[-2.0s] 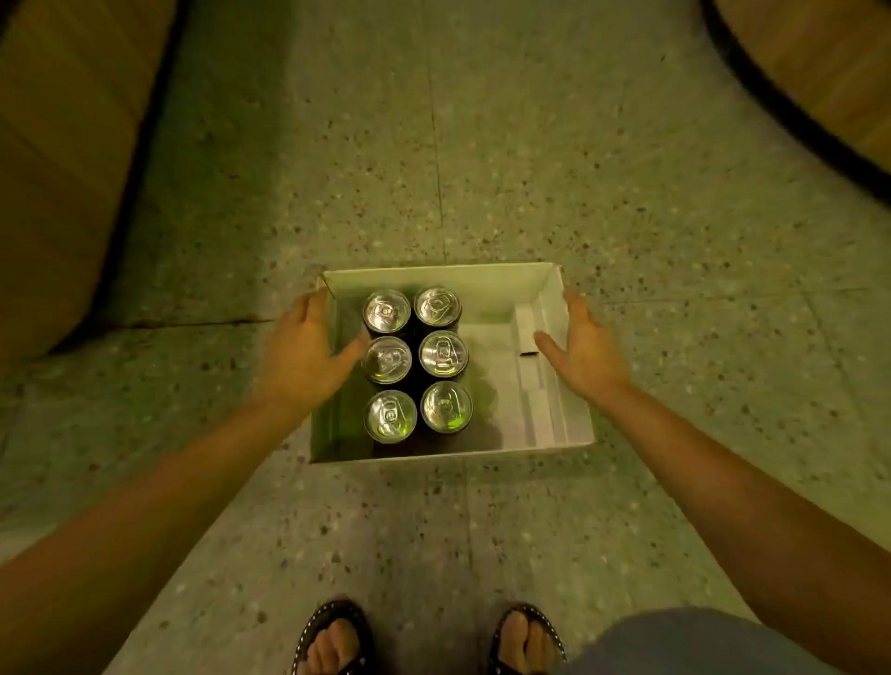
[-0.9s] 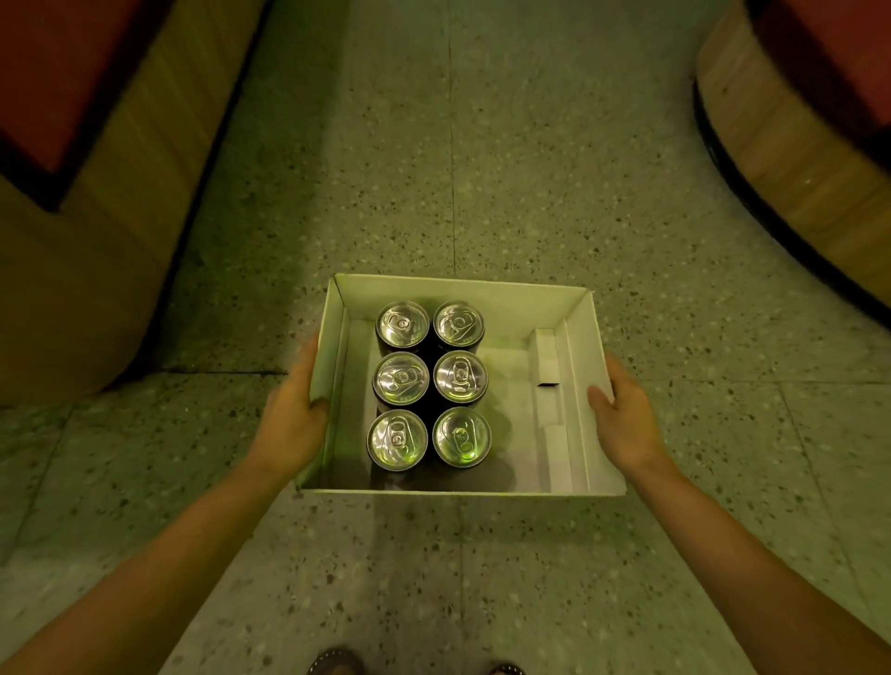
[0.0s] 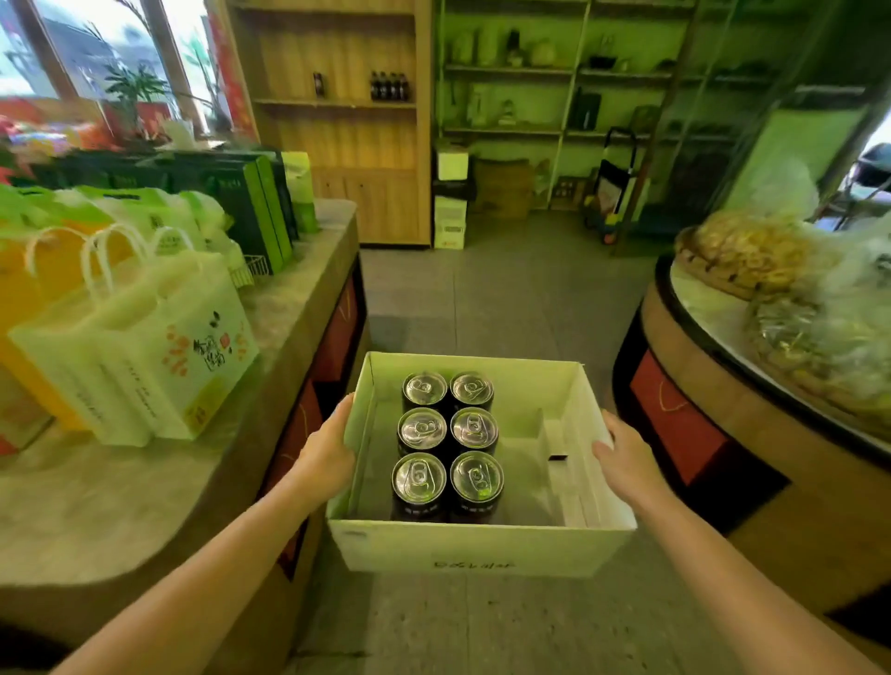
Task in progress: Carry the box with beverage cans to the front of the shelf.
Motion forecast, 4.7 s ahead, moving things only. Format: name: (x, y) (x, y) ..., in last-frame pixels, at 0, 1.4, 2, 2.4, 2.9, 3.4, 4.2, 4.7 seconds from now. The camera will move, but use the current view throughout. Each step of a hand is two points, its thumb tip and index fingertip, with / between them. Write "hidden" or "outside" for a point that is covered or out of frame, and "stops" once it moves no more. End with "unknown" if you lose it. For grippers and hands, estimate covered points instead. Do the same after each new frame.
white cardboard box: (477, 459) (458, 176) (447, 132) (423, 122) (379, 109) (336, 102) (293, 105) (307, 128)
black Pepsi can: (425, 395) (435, 160) (426, 122) (403, 115) (361, 104) (314, 99) (281, 105) (300, 131)
black Pepsi can: (471, 397) (454, 162) (441, 122) (416, 114) (373, 103) (324, 96) (292, 105) (310, 132)
black Pepsi can: (422, 436) (435, 172) (428, 131) (405, 123) (363, 112) (319, 108) (283, 112) (299, 136)
black Pepsi can: (473, 434) (457, 170) (445, 128) (420, 119) (377, 108) (330, 101) (294, 109) (309, 135)
black Pepsi can: (419, 487) (435, 181) (431, 137) (409, 128) (367, 117) (325, 113) (284, 116) (297, 140)
black Pepsi can: (476, 486) (458, 179) (448, 134) (424, 123) (380, 112) (337, 106) (295, 112) (307, 137)
left hand: (354, 453)/(369, 389) (407, 182)/(404, 162) (408, 137)/(406, 124) (388, 127)/(385, 115) (346, 113)/(342, 103) (308, 109)/(299, 99) (268, 112)/(265, 104) (286, 139)/(287, 131)
right hand: (598, 440)/(580, 414) (509, 170)/(502, 165) (482, 127)/(477, 122) (451, 117)/(446, 113) (403, 104)/(399, 102) (353, 99)/(349, 96) (318, 110)/(318, 108) (331, 136)/(334, 135)

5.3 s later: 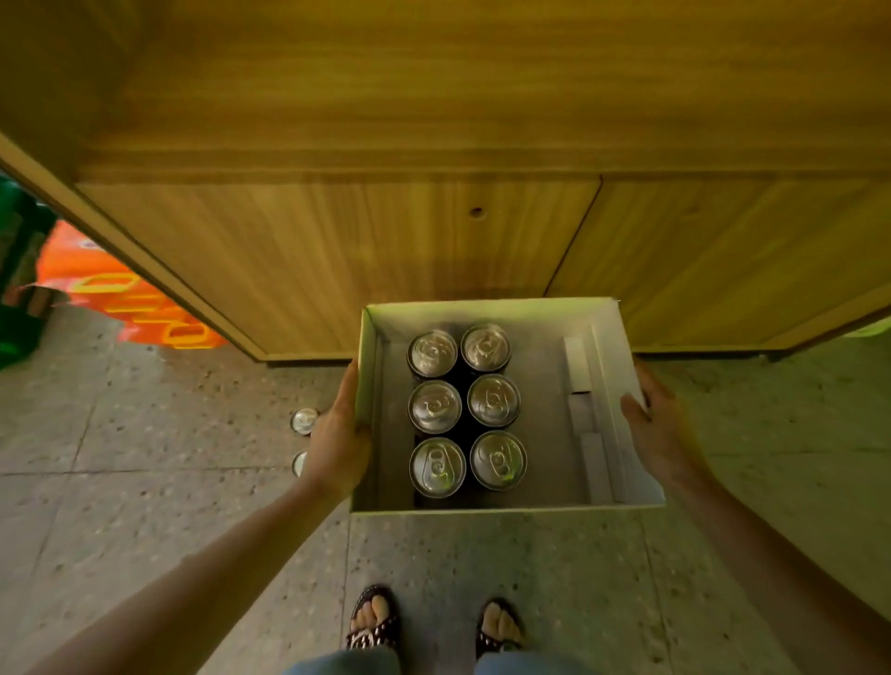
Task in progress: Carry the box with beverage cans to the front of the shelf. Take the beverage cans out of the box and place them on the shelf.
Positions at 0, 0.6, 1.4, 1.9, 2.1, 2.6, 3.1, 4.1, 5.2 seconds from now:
white cardboard box: (501, 406) (476, 423) stops
black Pepsi can: (433, 356) (438, 393) (437, 396) (436, 383) (437, 384) (437, 363) hidden hidden hidden
black Pepsi can: (486, 352) (468, 389) (465, 393) (465, 382) (466, 383) (469, 359) hidden hidden hidden
black Pepsi can: (493, 402) (472, 419) stops
black Pepsi can: (498, 461) (474, 451) stops
left hand: (373, 423)/(372, 349) (403, 430)/(399, 389) (450, 402)/(429, 371) (452, 401)/(436, 372) (454, 401)/(445, 374) (456, 369)/(445, 335) unknown
right hand: (618, 390)/(618, 353) (546, 414)/(547, 392) (466, 399)/(481, 371) (449, 396)/(462, 367) (447, 400)/(458, 369) (451, 363)/(462, 326) unknown

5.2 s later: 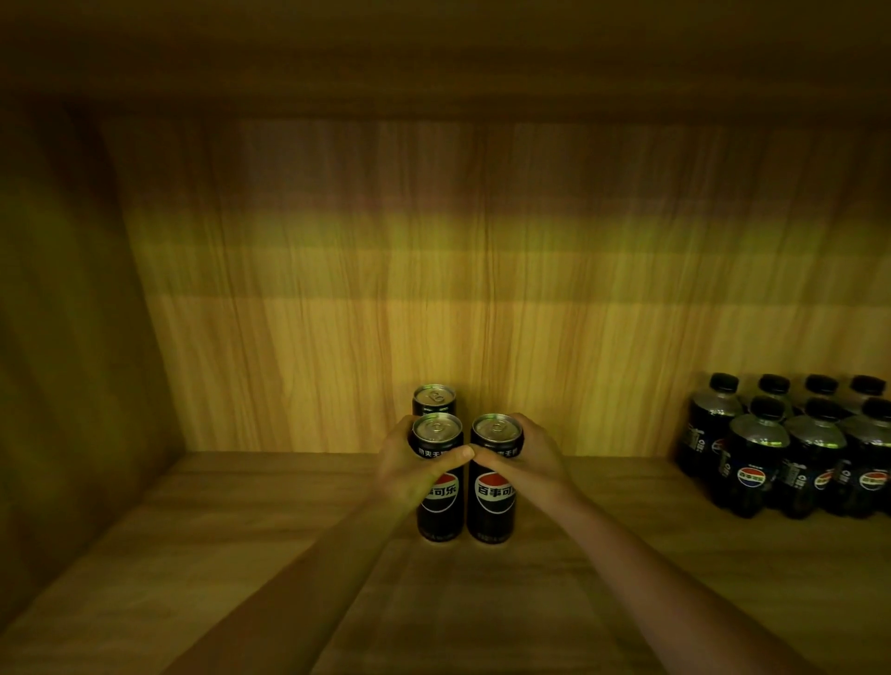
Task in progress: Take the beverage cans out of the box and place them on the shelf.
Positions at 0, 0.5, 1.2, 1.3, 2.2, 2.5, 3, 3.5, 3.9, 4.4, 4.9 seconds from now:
black Pepsi can: (439, 477) (445, 472) (446, 418) stops
black Pepsi can: (493, 477) (494, 470) (497, 419) stops
black Pepsi can: outside outside outside outside outside outside outside outside outside outside (434, 533)
black Pepsi can: outside outside outside outside outside outside outside outside outside outside (506, 540)
left hand: (472, 455)/(442, 421) (459, 443)/(411, 406) outside outside outside outside outside outside outside (451, 610)/(429, 535) (472, 491)/(431, 452)
right hand: (464, 450)/(481, 423) (481, 442)/(525, 397) outside outside outside outside outside outside outside (437, 598)/(477, 531) (467, 500)/(497, 457)

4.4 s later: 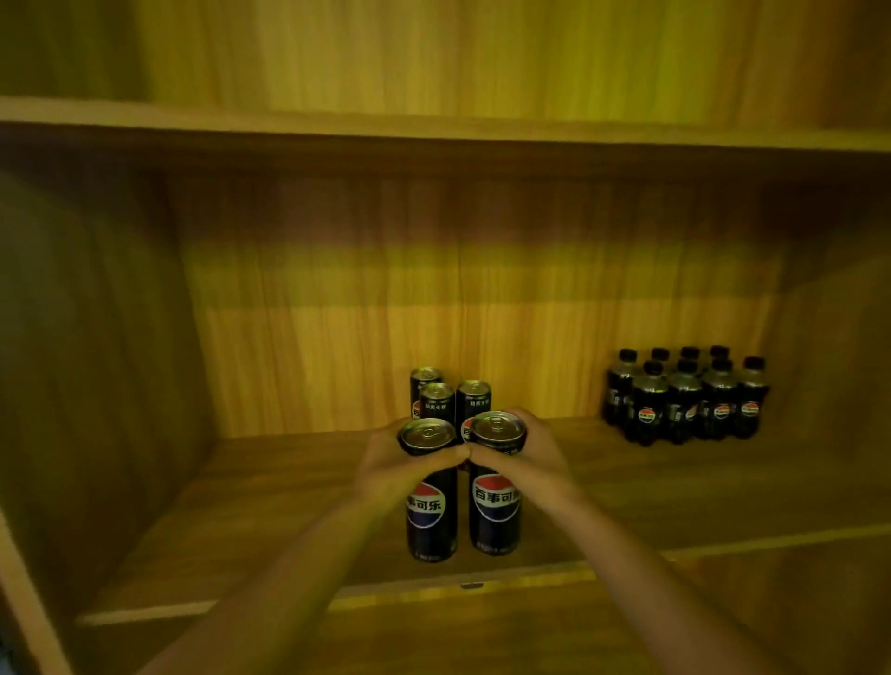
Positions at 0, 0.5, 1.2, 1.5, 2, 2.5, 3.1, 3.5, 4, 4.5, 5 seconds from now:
black Pepsi can: (430, 490) (446, 445) (446, 447) (446, 447) (443, 446) (439, 451) (442, 448) (441, 433) stops
black Pepsi can: (496, 483) (491, 446) (487, 445) (486, 444) (482, 444) (482, 447) (483, 445) (482, 429) stops
left hand: (469, 453)/(452, 424) (467, 419)/(437, 401) (470, 417)/(440, 404) (467, 416)/(435, 398) (468, 415)/(433, 401) (453, 502)/(428, 467) (459, 493)/(422, 469) (420, 494)/(381, 451) (393, 664)/(360, 593) outside outside
right hand: (461, 449)/(479, 417) (465, 424)/(481, 400) (464, 421)/(483, 401) (463, 418)/(481, 401) (462, 419)/(483, 401) (468, 497)/(485, 459) (471, 491)/(490, 455) (476, 475)/(489, 433) (411, 651)/(423, 576) outside outside

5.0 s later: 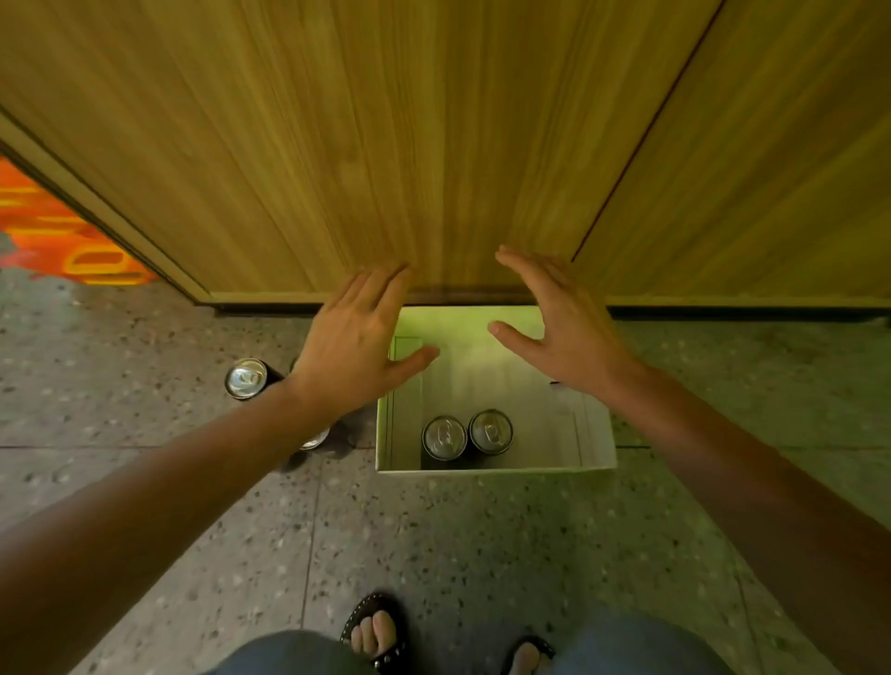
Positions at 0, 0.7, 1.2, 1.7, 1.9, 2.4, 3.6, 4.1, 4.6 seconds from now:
left hand: (441, 354)/(410, 284) (467, 454)/(452, 396) (473, 422)/(456, 383) outside unknown
right hand: (486, 331)/(495, 265) (463, 452)/(466, 396) (471, 423)/(487, 383) outside unknown

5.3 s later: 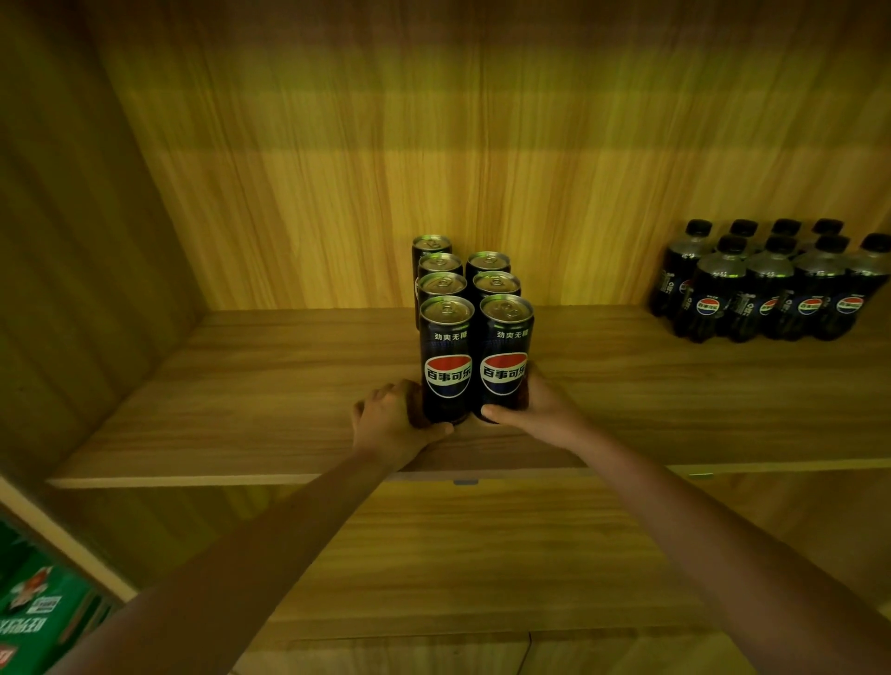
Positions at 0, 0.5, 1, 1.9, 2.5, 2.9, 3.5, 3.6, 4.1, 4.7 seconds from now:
left hand: (450, 421)/(420, 389) (381, 395)/(336, 320) (262, 451)/(220, 366) outside/(144, 586) outside outside outside outside outside outside
right hand: (478, 411)/(497, 363) (439, 353)/(461, 275) (290, 454)/(304, 361) outside/(226, 592) outside outside outside outside outside outside/(95, 578)

